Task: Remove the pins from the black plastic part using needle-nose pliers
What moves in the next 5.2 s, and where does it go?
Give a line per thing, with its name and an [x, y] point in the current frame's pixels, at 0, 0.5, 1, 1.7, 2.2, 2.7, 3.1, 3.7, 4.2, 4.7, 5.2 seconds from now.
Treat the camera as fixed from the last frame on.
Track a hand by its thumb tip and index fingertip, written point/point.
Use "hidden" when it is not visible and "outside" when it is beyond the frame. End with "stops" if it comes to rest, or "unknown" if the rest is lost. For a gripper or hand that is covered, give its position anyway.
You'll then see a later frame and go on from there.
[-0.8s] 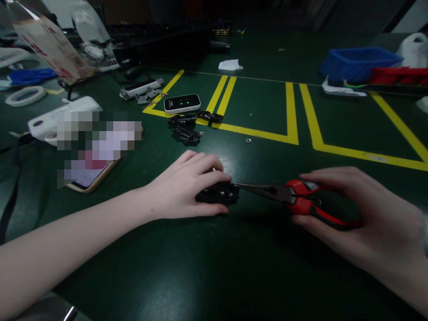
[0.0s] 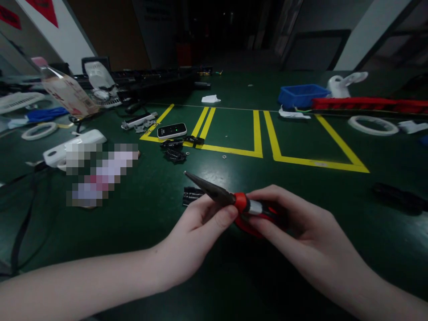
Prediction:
red-handled needle-nose pliers: [239, 203] [228, 205] [226, 198] [226, 195] [228, 193] [253, 208] [263, 185] [253, 196] [248, 203] [245, 207] [248, 207]
black plastic part: [195, 196] [195, 196] [195, 196] [195, 196] [195, 196] [199, 199] [201, 198] [196, 204] [197, 208] [199, 210] [204, 205]
left hand: [244, 205]/[250, 204] [232, 197]/[236, 212] [231, 200]/[239, 200] [240, 219]/[245, 192] [240, 212]/[240, 192] [234, 215]/[248, 204] [204, 206]/[207, 186] [203, 209]/[201, 199] [204, 214]/[201, 202] [206, 218]/[204, 204] [207, 214]/[206, 199]
right hand: [250, 216]/[242, 204] [239, 219]/[234, 208] [236, 229]/[240, 176] [247, 217]/[250, 176] [249, 213]/[250, 177] [257, 208]/[252, 185] [254, 198]/[259, 171] [250, 209]/[246, 183] [245, 218]/[243, 193] [243, 224]/[239, 198] [244, 218]/[245, 196]

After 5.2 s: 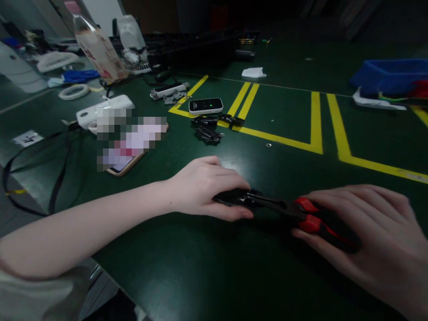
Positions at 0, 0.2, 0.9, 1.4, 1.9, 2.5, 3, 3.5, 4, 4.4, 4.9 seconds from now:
red-handled needle-nose pliers: [303, 215] [301, 212] [300, 214] [301, 214] [301, 212] [304, 213] [302, 214] [305, 220] [320, 212] [305, 217] [306, 218]
left hand: [252, 214]/[245, 194] [251, 219]/[247, 190] [251, 228]/[247, 196] [248, 226]/[244, 196] [244, 223]/[248, 192] [248, 225]/[250, 196] [246, 224]/[248, 197] [241, 230]/[257, 206] [253, 214]/[249, 187] [253, 232]/[248, 201] [254, 228]/[249, 199]

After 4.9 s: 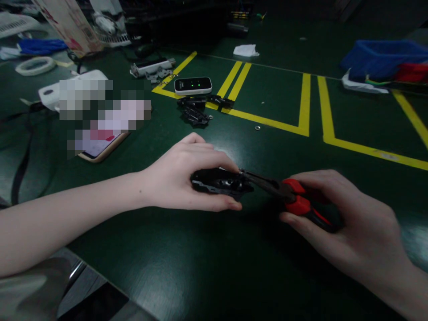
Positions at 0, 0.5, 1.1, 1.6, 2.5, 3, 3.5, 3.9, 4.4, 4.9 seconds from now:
red-handled needle-nose pliers: [292, 196] [291, 197] [292, 196] [285, 197] [290, 199] [299, 201] [296, 201] [290, 202] stops
black plastic part: [220, 182] [219, 180] [220, 181] [224, 191] [229, 198] [224, 189] [222, 188] stops
left hand: [241, 207]/[237, 180] [237, 205]/[236, 179] [238, 205]/[237, 178] [241, 220]/[241, 186] [243, 232]/[252, 196] [238, 218]/[253, 185] [237, 212]/[249, 182] [236, 214]/[249, 181] [238, 214]/[258, 175] [238, 212]/[257, 175]
right hand: [278, 212]/[284, 186] [279, 214]/[286, 185] [278, 213]/[286, 184] [274, 214]/[280, 188] [275, 216]/[279, 188] [284, 219]/[287, 190] [284, 220]/[287, 192] [278, 220]/[281, 191] [281, 218]/[284, 192] [282, 215]/[282, 189]

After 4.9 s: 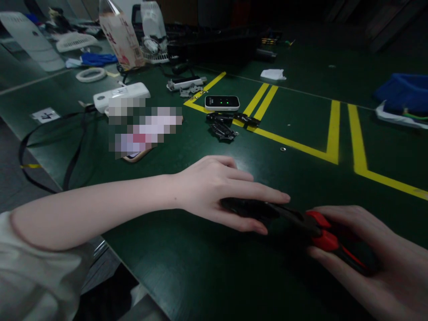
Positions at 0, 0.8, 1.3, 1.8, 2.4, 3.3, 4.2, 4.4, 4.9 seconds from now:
red-handled needle-nose pliers: [318, 230] [337, 214] [364, 197] [358, 216] [301, 173] [301, 182] [304, 178] [299, 180] [297, 183]
black plastic part: [246, 209] [242, 181] [246, 181] [247, 186] [242, 184] [240, 200] [240, 187] [239, 194] [242, 203]
left hand: [266, 234]/[286, 199] [256, 201]/[258, 175] [245, 185]/[258, 183] [246, 190]/[257, 191] [248, 201]/[263, 171] [256, 219]/[248, 201] [268, 150]/[277, 165] [271, 153]/[283, 181] [278, 165]/[280, 211]
right hand: [309, 245]/[308, 217] [326, 225]/[324, 202] [353, 209]/[343, 189] [324, 209]/[321, 194] [281, 169]/[286, 162] [283, 170]/[287, 170] [290, 166]/[294, 167] [286, 167]/[290, 169] [283, 167]/[291, 175]

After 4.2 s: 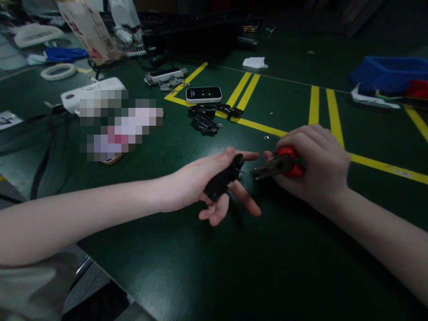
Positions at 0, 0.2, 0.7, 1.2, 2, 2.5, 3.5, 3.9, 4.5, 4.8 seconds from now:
red-handled needle-nose pliers: [286, 163] [281, 166] [279, 169] [280, 165] [285, 162] [283, 163] [278, 169] [278, 169] [284, 164] [284, 165]
black plastic part: [223, 178] [223, 185] [225, 194] [239, 181] [236, 178] [238, 157] [237, 168] [236, 160] [233, 156] [236, 171]
left hand: [245, 137]/[260, 154] [248, 141]/[266, 168] [256, 153]/[263, 198] [260, 216]/[246, 146] [259, 223]/[248, 135] [248, 176]/[249, 131] [245, 198]/[245, 147] [253, 192]/[238, 137] [229, 120]/[256, 142] [244, 148]/[262, 157]
right hand: [272, 153]/[275, 154] [268, 155]/[272, 156] [266, 155]/[273, 161] [266, 154]/[273, 158] [267, 152]/[275, 157] [266, 153]/[276, 158] [261, 160]/[272, 166] [259, 166]/[270, 168] [263, 161]/[275, 163] [264, 162]/[274, 163]

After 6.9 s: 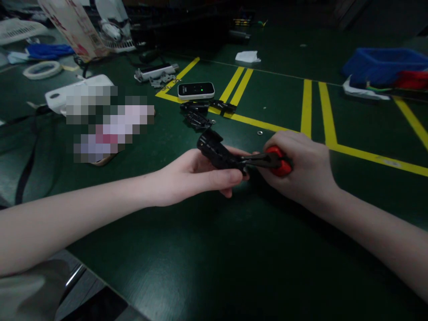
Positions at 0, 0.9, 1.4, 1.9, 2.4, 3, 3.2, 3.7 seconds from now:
black plastic part: [221, 154] [217, 169] [216, 169] [215, 168] [214, 168] [219, 169] [218, 167] [222, 171]
left hand: [251, 180]/[260, 168] [242, 193]/[235, 170] [243, 192]/[237, 170] [243, 192]/[236, 169] [241, 192]/[239, 166] [244, 195]/[246, 158] [243, 194]/[242, 146] [237, 189]/[227, 163]

